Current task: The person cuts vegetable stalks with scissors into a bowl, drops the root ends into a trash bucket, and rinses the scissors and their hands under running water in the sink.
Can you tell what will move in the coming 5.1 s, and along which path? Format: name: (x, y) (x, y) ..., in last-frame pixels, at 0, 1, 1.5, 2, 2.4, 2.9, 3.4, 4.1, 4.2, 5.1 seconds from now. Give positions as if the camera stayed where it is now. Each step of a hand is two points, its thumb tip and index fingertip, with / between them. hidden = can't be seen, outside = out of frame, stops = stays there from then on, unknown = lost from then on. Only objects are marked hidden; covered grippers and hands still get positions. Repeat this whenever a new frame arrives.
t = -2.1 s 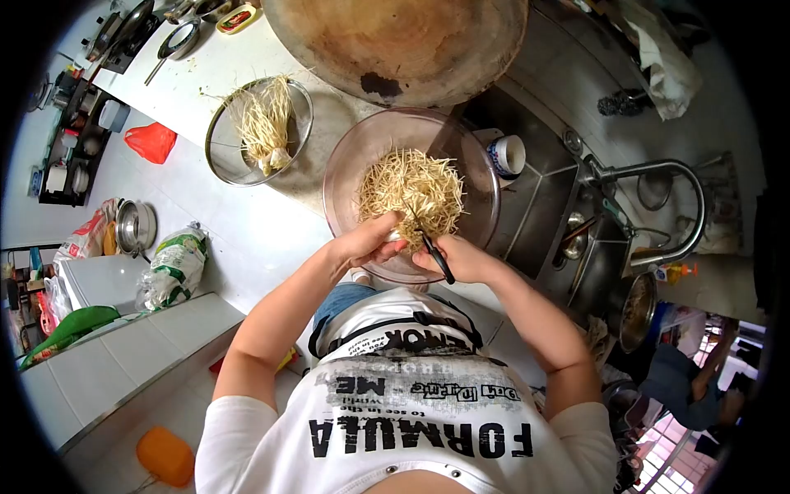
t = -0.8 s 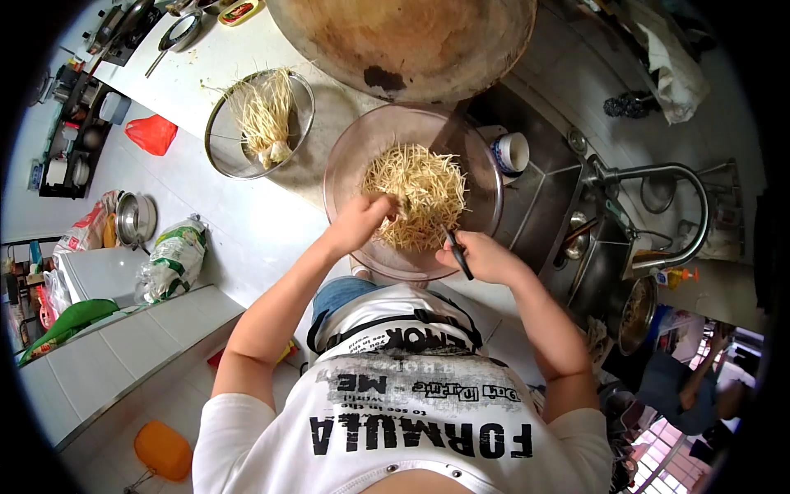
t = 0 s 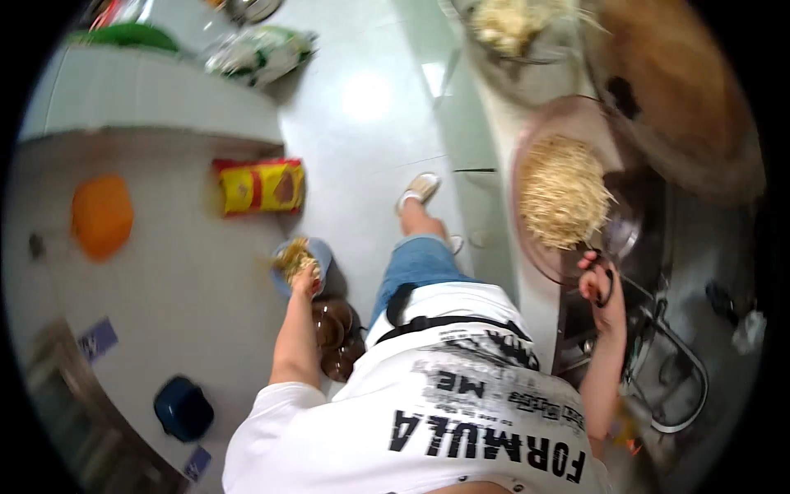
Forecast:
black-handled scissors: (596, 264) (610, 236) (612, 210) (639, 245) (644, 260) (645, 267) (664, 352) (615, 189) (631, 200) (622, 215)
pile of cut stalks: (563, 191) (563, 191) (570, 194) (589, 202) (589, 202) (589, 202) (589, 202) (571, 187) (585, 189) (564, 183)
left hand: (311, 262)/(313, 268) (566, 213)/(585, 206) (573, 201)/(584, 170) (568, 166)/(582, 158) (588, 208)/(592, 200) (587, 201)/(586, 195) (619, 307)/(638, 314) (599, 180)/(600, 164) (615, 182)/(618, 166) (596, 190)/(598, 169)
right hand: (602, 264)/(590, 258) (604, 228)/(593, 222) (604, 203)/(603, 203) (629, 238)/(629, 235) (635, 251)/(636, 248) (640, 260)/(637, 255) (664, 335)/(667, 331) (602, 191)/(610, 183) (622, 201)/(636, 191) (610, 215)/(622, 206)

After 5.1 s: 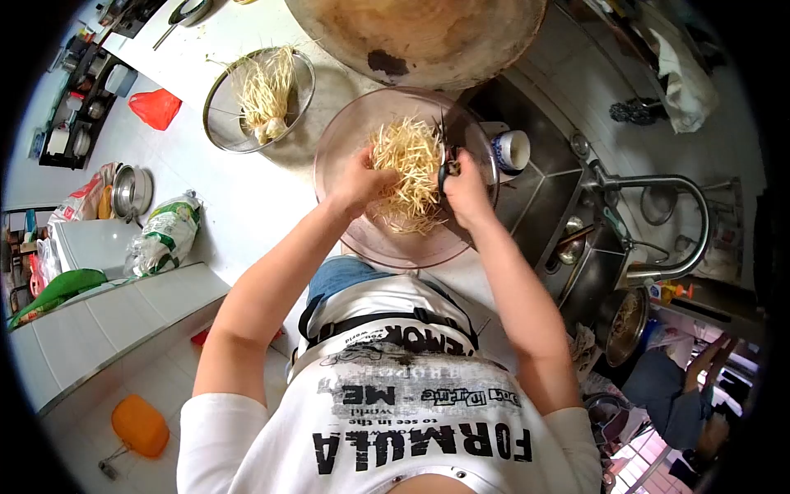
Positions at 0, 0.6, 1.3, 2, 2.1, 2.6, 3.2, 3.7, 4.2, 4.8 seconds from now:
black-handled scissors: (444, 163) (488, 155) (429, 177) (439, 199) (442, 200) (439, 177) (414, 228) (470, 222) (463, 217) (452, 238)
long pale stalk bunch with root: (264, 98) (264, 98) (259, 91) (254, 86) (251, 84) (408, 146) (398, 165) (407, 166) (379, 199) (376, 204)
left hand: (398, 173)/(394, 152) (415, 191)/(428, 176) (284, 118)/(268, 120) (244, 93)/(231, 110) (240, 86)/(229, 106) (388, 198)/(381, 180) (420, 125)/(428, 132) (448, 153)/(414, 183) (438, 230)/(393, 229) (416, 240)/(396, 212)
right hand: (432, 175)/(441, 156) (470, 160)/(465, 146) (418, 193)/(429, 194) (429, 211)/(431, 209) (420, 217)/(426, 214) (401, 191)/(417, 180) (402, 247)/(420, 224) (457, 233)/(463, 218) (464, 240)/(461, 238) (452, 242)/(443, 248)

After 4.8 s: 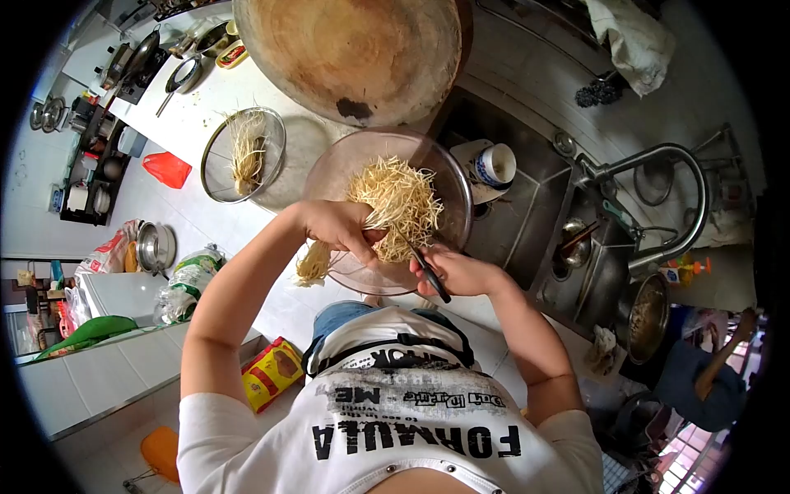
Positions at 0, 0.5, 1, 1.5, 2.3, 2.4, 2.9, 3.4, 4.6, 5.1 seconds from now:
black-handled scissors: (421, 262) (410, 240) (423, 227) (403, 253) (386, 161) (390, 160) (421, 205) (400, 245) (393, 194) (397, 221)
long pale stalk bunch with root: (336, 241) (331, 250) (339, 244) (335, 237) (345, 235) (344, 234) (334, 235) (329, 256) (355, 244) (354, 235)
left hand: (376, 267)/(355, 245) (381, 260)/(374, 242) (388, 247)/(412, 228) (377, 233)/(405, 195) (340, 216)/(361, 203) (330, 213)/(343, 202) (356, 221)/(360, 225) (372, 243)/(356, 258) (352, 279)/(365, 247) (355, 253)/(376, 232)
right hand: (420, 265)/(416, 272) (406, 259)/(422, 256) (411, 226)/(408, 244) (391, 263)/(396, 280) (369, 182)/(374, 184) (369, 182)/(377, 178) (405, 218)/(413, 215) (393, 262)/(411, 263) (378, 209)/(382, 206) (369, 240)/(378, 236)

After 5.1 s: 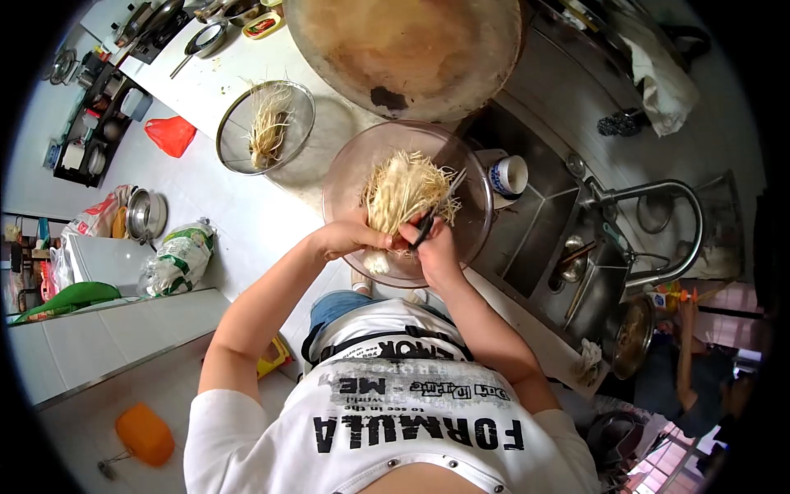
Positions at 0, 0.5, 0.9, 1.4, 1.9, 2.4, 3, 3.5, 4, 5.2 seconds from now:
black-handled scissors: (431, 215) (455, 210) (441, 197) (470, 204) (427, 234) (428, 237) (426, 240) (444, 229) (433, 200) (452, 232)
long pale stalk bunch with root: (388, 222) (381, 218) (400, 249) (377, 222) (393, 218) (390, 209) (393, 221) (384, 216) (393, 222) (374, 217)
left hand: (391, 241)/(408, 223) (399, 240)/(408, 219) (410, 276)/(412, 263) (403, 225)/(396, 230) (407, 236)/(402, 232) (396, 230)/(393, 220) (393, 246)/(391, 245) (393, 236)/(395, 233) (409, 237)/(419, 223) (394, 225)/(392, 227)
right hand: (400, 230)/(409, 227) (431, 219)/(429, 213) (408, 211)/(408, 204) (465, 203)/(457, 204) (417, 256)/(439, 249) (418, 250)/(433, 260) (420, 255)/(435, 263) (427, 237)/(428, 246) (410, 212)/(415, 206) (440, 244)/(462, 253)

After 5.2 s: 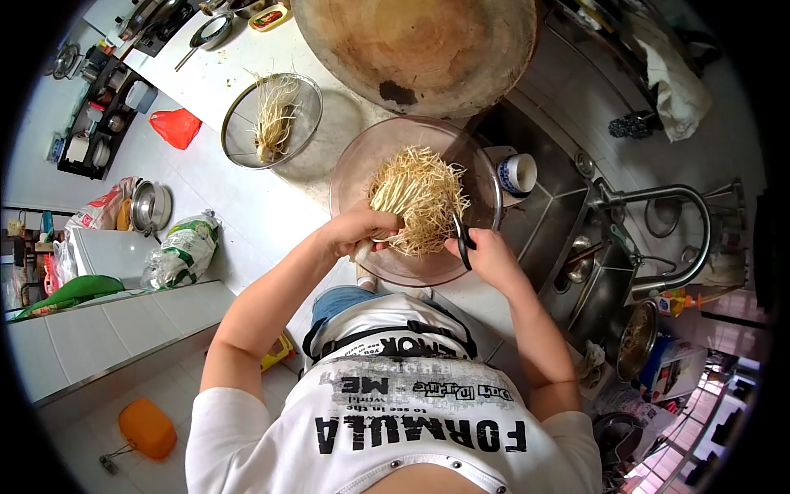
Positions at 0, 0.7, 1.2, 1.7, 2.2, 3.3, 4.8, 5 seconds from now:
black-handled scissors: (460, 231) (435, 249) (433, 244) (427, 238) (431, 240) (449, 224) (440, 235) (440, 235)
long pale stalk bunch with root: (381, 215) (407, 220) (402, 209) (396, 210) (391, 216) (390, 207) stops
left hand: (402, 224)/(400, 225) (404, 251)/(403, 246) (398, 239)/(402, 234) (394, 238)/(390, 237) (400, 242)/(389, 241) (407, 224)/(399, 223) (383, 192)/(385, 220) (384, 195)/(381, 224)
right hand: (449, 244)/(470, 253) (419, 264)/(439, 258) (426, 257)/(444, 262) (418, 253)/(433, 256) (417, 253)/(435, 258) (434, 224)/(433, 240) (434, 262)/(459, 252) (433, 263)/(459, 253)

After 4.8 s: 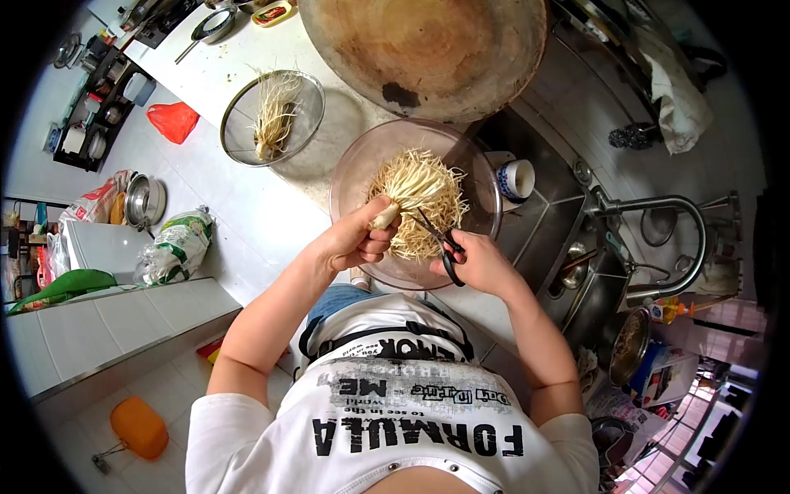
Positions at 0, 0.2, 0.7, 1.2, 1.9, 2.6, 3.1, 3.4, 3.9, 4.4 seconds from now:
black-handled scissors: (442, 240) (442, 240) (443, 241) (432, 238) (441, 246) (435, 247) (432, 252) (434, 251) (432, 246) (436, 243)
long pale stalk bunch with root: (397, 205) (397, 207) (407, 215) (395, 215) (392, 213) (394, 222) (401, 232) (400, 228) (398, 222) (395, 216)
left hand: (387, 196)/(388, 223) (389, 199)/(384, 227) (399, 208)/(390, 235) (398, 208)/(393, 226) (391, 209)/(394, 226) (399, 233)/(381, 231) (402, 244)/(385, 238) (397, 239)/(383, 230) (397, 235)/(381, 228) (399, 231)/(387, 209)
right hand: (436, 267)/(460, 257) (434, 268)/(460, 258) (434, 263)/(462, 251) (427, 252)/(446, 256) (429, 262)/(454, 269) (423, 262)/(446, 262) (418, 265)/(435, 263) (423, 265)/(437, 267) (418, 259)/(433, 263) (419, 249)/(432, 266)

